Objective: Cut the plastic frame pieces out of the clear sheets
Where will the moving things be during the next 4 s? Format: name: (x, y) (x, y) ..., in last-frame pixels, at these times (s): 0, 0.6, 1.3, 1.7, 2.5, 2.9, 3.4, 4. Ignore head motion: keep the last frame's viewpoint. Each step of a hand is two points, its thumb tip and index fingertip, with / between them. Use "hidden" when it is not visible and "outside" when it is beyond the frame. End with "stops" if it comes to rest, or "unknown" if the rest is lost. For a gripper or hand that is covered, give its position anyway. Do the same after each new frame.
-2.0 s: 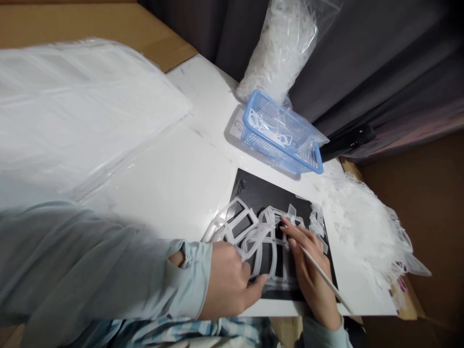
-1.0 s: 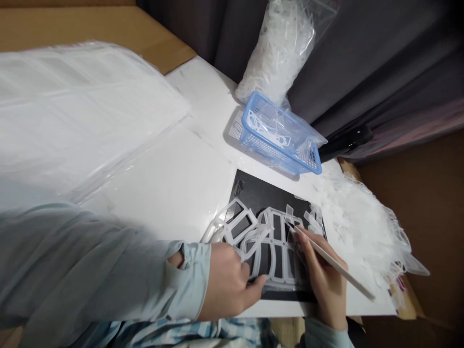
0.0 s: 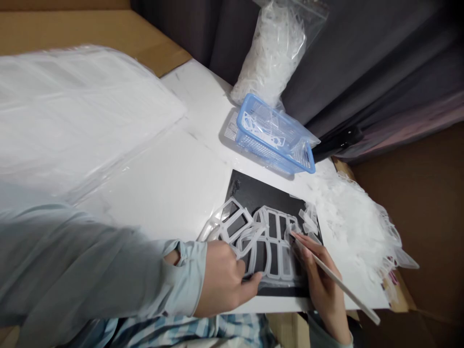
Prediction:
white craft knife: (336, 280) (354, 290) (357, 313) (349, 312) (328, 321) (336, 314) (370, 311) (349, 324)
clear sheet of plastic frames: (258, 246) (259, 246) (258, 244) (258, 244) (257, 243) (256, 243) (256, 246) (245, 247)
left hand: (233, 286)/(264, 275) (234, 287)/(264, 276) (234, 286)/(264, 277) (233, 290)/(264, 277) (238, 280)/(262, 276) (239, 281)/(262, 276) (240, 283)/(259, 275) (241, 295)/(242, 274)
right hand: (308, 251)/(300, 238) (316, 269)/(306, 257) (316, 284)/(304, 275) (308, 286)/(296, 279) (303, 290)/(291, 276) (317, 288)/(313, 270) (338, 276)/(329, 267) (309, 295)/(296, 292)

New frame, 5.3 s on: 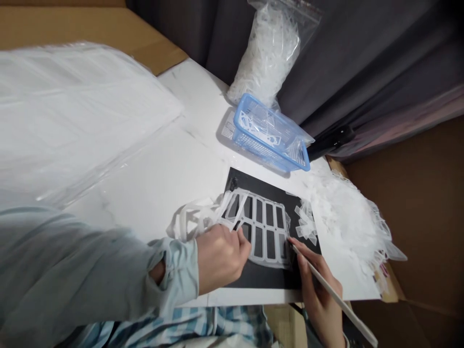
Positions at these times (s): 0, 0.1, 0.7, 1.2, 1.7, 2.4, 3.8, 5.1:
white craft knife: (334, 295) (345, 296) (341, 293) (325, 311) (350, 292) (356, 292) (317, 222) (314, 246)
small pile of plastic offcuts: (305, 221) (305, 221) (305, 221) (305, 221) (305, 221) (305, 221) (319, 197) hidden
left hand: (236, 244)/(241, 234) (235, 243)/(241, 231) (233, 242)/(238, 236) (235, 253)/(235, 255) (230, 249)/(233, 253) (220, 250)/(229, 254) (237, 269)/(247, 254) (248, 270)/(255, 259)
right hand: (303, 262)/(294, 247) (304, 263)/(296, 255) (303, 269)/(292, 268) (296, 277)/(285, 264) (322, 254)/(319, 241) (320, 256)/(313, 246) (313, 208)/(308, 208) (293, 231)/(304, 231)

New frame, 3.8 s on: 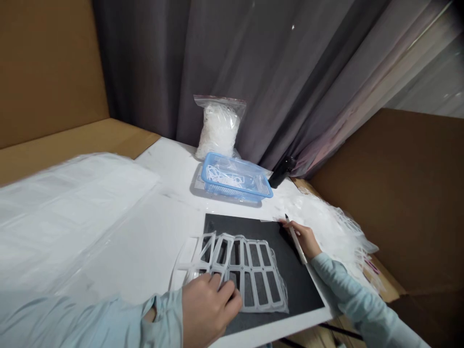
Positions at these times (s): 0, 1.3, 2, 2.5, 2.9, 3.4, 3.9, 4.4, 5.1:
white craft knife: (296, 240) (293, 264) (318, 235) (254, 229) (253, 238) (258, 255) (256, 271) (261, 256) (272, 218)
clear sheet of plastic frames: (232, 269) (233, 268) (257, 255) (251, 256) (252, 252) (254, 250) (255, 253) (253, 252) (250, 252)
thin white plastic frame piece: hidden hidden hidden hidden hidden hidden hidden (221, 233) (237, 219)
left hand: (229, 315)/(234, 294) (236, 309)/(242, 296) (237, 316)/(249, 285) (232, 310)/(237, 282) (234, 296)/(237, 282) (234, 292)/(236, 281) (232, 296)/(234, 286) (230, 295)/(237, 281) (230, 295)/(238, 277)
right hand: (288, 228)/(286, 229) (274, 255)/(282, 252) (304, 226)/(306, 227) (230, 239)/(227, 243) (228, 250)/(227, 256) (229, 256)/(223, 260) (230, 252)/(220, 253) (235, 243)/(226, 237) (250, 214)/(247, 218)

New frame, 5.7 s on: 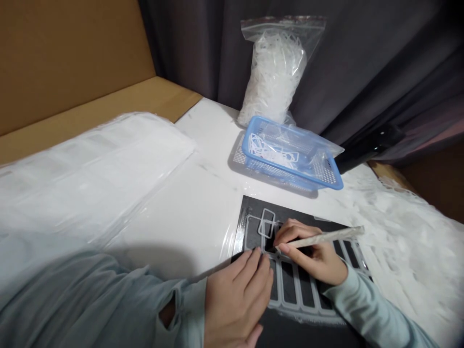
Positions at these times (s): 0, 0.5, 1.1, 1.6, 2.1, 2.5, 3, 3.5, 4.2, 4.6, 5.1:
white craft knife: (319, 239) (325, 263) (337, 286) (367, 228) (352, 241) (335, 250) (343, 261) (341, 307) (434, 237) (366, 226) (345, 240)
thin white plastic frame piece: hidden hidden (280, 228) (305, 209) (291, 213) stops
thin white plastic frame piece: hidden hidden hidden hidden hidden hidden hidden (282, 230) (386, 208) (297, 212) (288, 210)
left hand: (265, 320)/(273, 273) (268, 317)/(272, 273) (269, 314)/(271, 274) (268, 314)/(271, 274) (265, 315)/(268, 289) (266, 319)/(283, 288) stops
right hand: (280, 246)/(281, 253) (277, 254)/(273, 258) (292, 233)/(286, 229) (325, 203)/(320, 199) (304, 233)/(298, 238) (295, 252)/(294, 261) (295, 256)/(292, 263) (289, 248)/(284, 248) (373, 202)/(367, 201) (318, 214)/(314, 221) (306, 242)/(313, 258)

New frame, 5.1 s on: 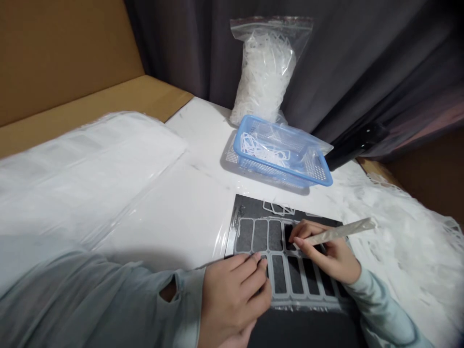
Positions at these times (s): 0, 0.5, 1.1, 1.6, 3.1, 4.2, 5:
white craft knife: (334, 234) (341, 249) (347, 298) (381, 242) (340, 227) (351, 279) (347, 275)
thin white plastic frame piece: hidden hidden (284, 234) (315, 219) stops
left hand: (262, 307)/(272, 284) (258, 313)/(281, 287) (261, 328)/(275, 294) (261, 328)/(276, 294) (263, 320)/(275, 300) (254, 307)/(261, 303) (248, 309)/(259, 301)
right hand: (297, 238)/(303, 253) (297, 247)/(296, 258) (298, 241)/(293, 250) (335, 210)/(332, 214) (308, 236)/(314, 247) (300, 250)/(291, 254) (302, 238)/(294, 238)

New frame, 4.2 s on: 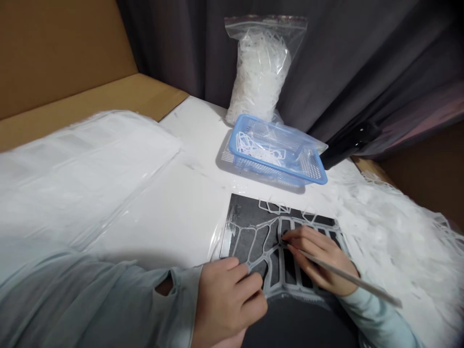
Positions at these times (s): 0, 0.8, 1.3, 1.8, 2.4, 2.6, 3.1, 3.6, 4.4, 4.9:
white craft knife: (344, 276) (341, 271) (341, 275) (352, 252) (333, 252) (331, 254) (330, 315) (375, 265) (347, 238) (338, 256)
clear sheet of plastic frames: (283, 253) (282, 249) (281, 249) (280, 261) (280, 261) (280, 261) (281, 262) (283, 259) (283, 261) (280, 264)
left hand: (249, 306)/(257, 301) (243, 308)/(254, 300) (245, 307)/(251, 304) (246, 306)/(252, 307) (257, 309)/(265, 300) (254, 318)/(267, 295) (255, 329)/(271, 293) (253, 330)/(272, 292) (254, 324)/(270, 288) (253, 300)/(268, 275)
right hand: (294, 248)/(286, 252) (297, 236)/(290, 236) (294, 239)/(287, 242) (298, 242)/(296, 249) (290, 249)/(292, 263) (288, 252)/(292, 265) (283, 261)/(278, 265) (319, 222)/(314, 222) (304, 234)/(303, 244) (295, 258)/(294, 269)

